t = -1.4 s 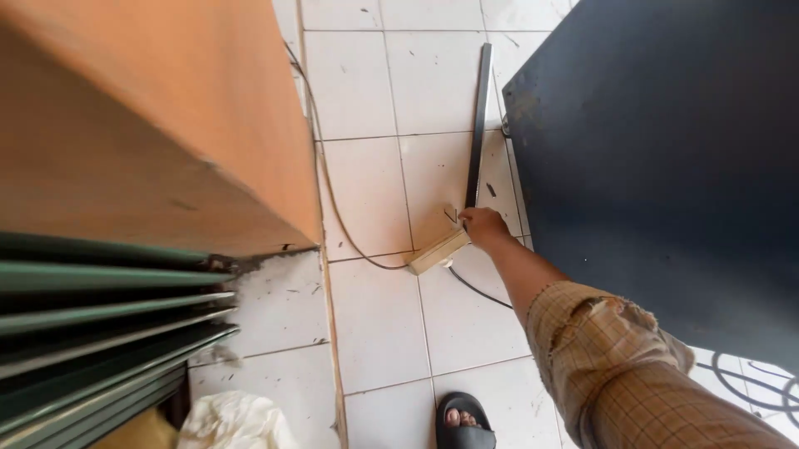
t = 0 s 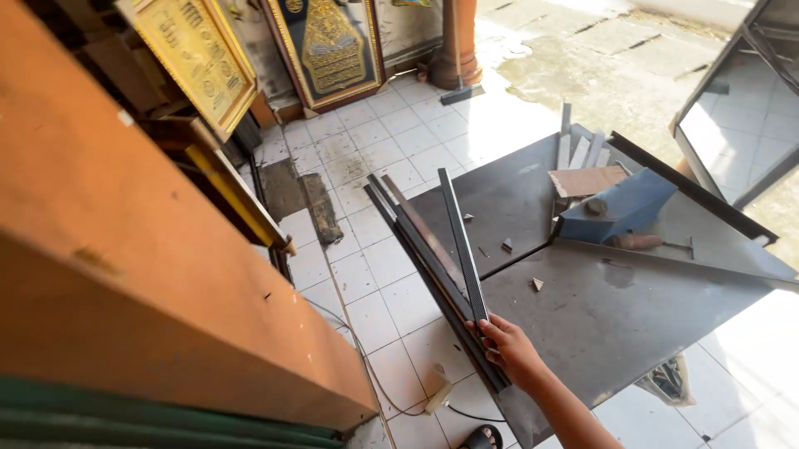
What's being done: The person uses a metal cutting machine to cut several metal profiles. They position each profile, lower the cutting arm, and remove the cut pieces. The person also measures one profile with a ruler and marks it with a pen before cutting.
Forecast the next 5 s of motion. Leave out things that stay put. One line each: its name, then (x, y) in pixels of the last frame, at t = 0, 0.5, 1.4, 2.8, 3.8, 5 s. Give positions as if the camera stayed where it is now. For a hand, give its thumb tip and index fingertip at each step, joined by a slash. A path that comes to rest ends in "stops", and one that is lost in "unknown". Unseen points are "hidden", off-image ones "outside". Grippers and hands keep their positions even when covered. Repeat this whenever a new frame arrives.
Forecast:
black metal profile: (463, 249) (534, 186) (510, 169) (550, 177) (543, 175) (527, 142)
small triangular metal offcut: (537, 284) hidden hidden (617, 393) hidden hidden
small dark metal offcut: (507, 246) (507, 246) (507, 246) (622, 384) hidden hidden
small shiny metal offcut: (468, 217) (468, 217) (455, 218) (617, 392) hidden hidden
right hand: (482, 321)/(470, 319) (529, 268)/(521, 268) (508, 267)/(512, 262) (651, 377)/(647, 373) (541, 265)/(553, 269) (531, 271)/(564, 280)

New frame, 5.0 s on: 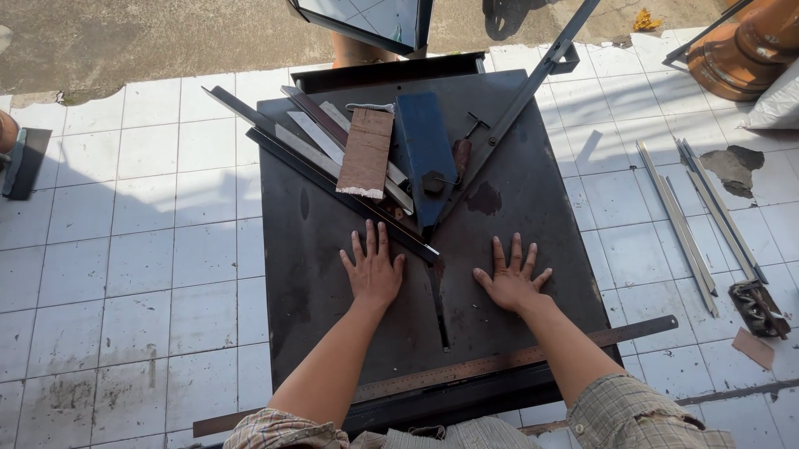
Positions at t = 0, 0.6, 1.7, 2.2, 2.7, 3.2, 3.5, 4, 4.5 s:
black metal profile: (342, 195) (342, 194) (340, 180) (345, 277) (665, 130) (496, 257) (424, 351) (421, 383) (444, 365)
long steel ruler: (443, 374) (443, 374) (443, 374) (443, 374) (443, 374) (443, 374) (443, 374) (452, 341) (455, 314)
small dark metal offcut: hidden hidden (440, 244) (475, 270) hidden hidden hidden hidden hidden
left hand: (400, 256)/(382, 225) (403, 256)/(381, 224) (392, 251)/(380, 213) (405, 292)/(397, 273) (603, 172)/(586, 157) (375, 227)/(371, 231) (316, 384)/(321, 381) (311, 445)/(328, 415) (336, 419)/(352, 387)
right hand: (478, 269)/(495, 240) (478, 270)/(496, 242) (474, 259)/(494, 231) (482, 277)/(483, 272) (617, 181)/(612, 183) (582, 291)/(558, 266) (506, 351)/(500, 348) (472, 371)/(472, 356) (490, 344)/(489, 342)

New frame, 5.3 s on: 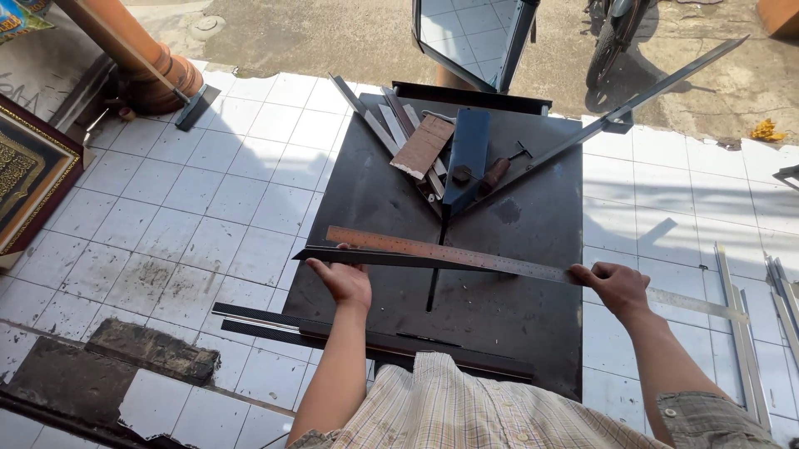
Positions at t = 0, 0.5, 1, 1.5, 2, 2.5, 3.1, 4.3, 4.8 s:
black metal profile: (406, 259) (388, 287) (385, 279) (394, 282) (388, 250) (382, 251) (390, 250) (393, 241) (392, 241)
long steel ruler: (537, 271) (464, 280) (489, 281) (488, 280) (477, 268) (527, 274) (532, 289) stops
black pen: (432, 339) (432, 339) (414, 329) (424, 317) (469, 252) (474, 258) (484, 274) (494, 275) (492, 277)
left hand: (309, 261)/(343, 248) (291, 265)/(314, 265) (298, 260)/(319, 259) (302, 263)/(323, 262) (287, 217)/(322, 213) (294, 239)/(324, 235) (310, 231)/(336, 226) (315, 223)/(347, 215) (314, 220)/(346, 215)
right hand: (576, 263)/(594, 291) (499, 267)/(510, 259) (430, 331)/(430, 324) (438, 329)/(435, 322) (452, 258)/(469, 275) (461, 259)/(481, 276) (465, 271)/(492, 288) (475, 273)/(499, 286) (472, 275)/(497, 290)

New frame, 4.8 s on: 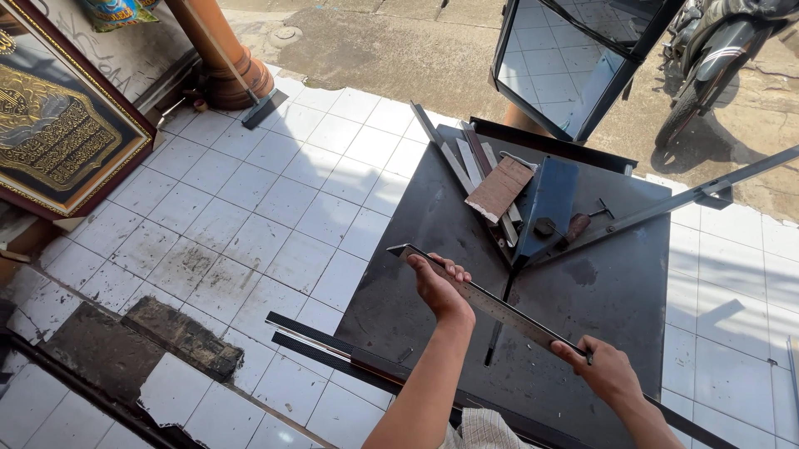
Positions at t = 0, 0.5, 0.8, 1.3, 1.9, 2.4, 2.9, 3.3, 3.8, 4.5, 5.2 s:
black metal profile: (487, 298) (463, 291) (443, 281) (430, 285) (426, 290) (427, 287) (428, 285) (428, 287) (428, 288) (422, 285) (328, 286)
long steel ruler: (587, 362) (593, 355) (594, 336) (565, 338) (566, 345) (565, 342) (565, 341) (567, 344) (564, 343) (557, 334) (522, 389)
black pen: (589, 357) (573, 338) (616, 332) (628, 306) (617, 299) (620, 302) (621, 303) (619, 304) (620, 305) (605, 328) (586, 417)
left hand: (408, 260)/(442, 262) (377, 254)/(403, 256) (333, 251)/(355, 249) (324, 257)/(347, 254) (317, 262)/(339, 256) (322, 260)/(344, 255) (325, 258)/(348, 254) (327, 260)/(349, 255) (326, 260)/(349, 255) (316, 261)/(339, 256) (245, 286)/(262, 282)
right hand: (556, 343)/(580, 365) (540, 330)/(568, 351) (578, 330)/(593, 347) (602, 299)/(584, 284) (599, 298)/(582, 310) (583, 314)/(580, 319) (582, 315)/(578, 319) (580, 315)/(578, 321) (580, 318)/(579, 323) (593, 328)/(584, 334) (558, 389)/(562, 404)

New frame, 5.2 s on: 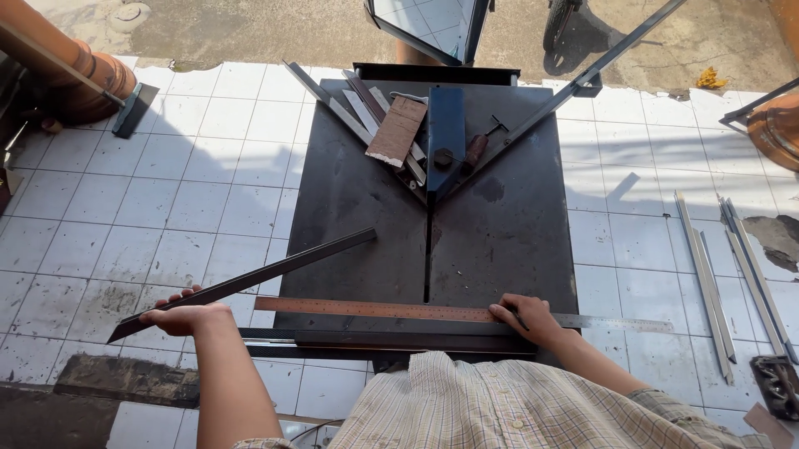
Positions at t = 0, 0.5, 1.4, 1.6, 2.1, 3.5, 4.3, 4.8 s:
black metal profile: (243, 283) (319, 251) (337, 241) (341, 193) (516, 179) (512, 188) (507, 148) (502, 151)
black pen: (519, 319) (483, 312) (480, 300) stops
left hand: (142, 315)/(164, 304) (204, 262)/(224, 252) (235, 214)/(256, 209) (268, 145)/(292, 144) (430, 226)/(425, 214) (387, 234)/(384, 223) (396, 211)/(389, 195) (395, 211)/(388, 195)
right hand: (491, 304)/(499, 315) (496, 299)/(484, 281) (456, 278)/(458, 266) (438, 263)/(447, 243) (480, 228)/(467, 227) (472, 207)/(482, 228) (477, 179)/(492, 163) (471, 184)/(486, 164)

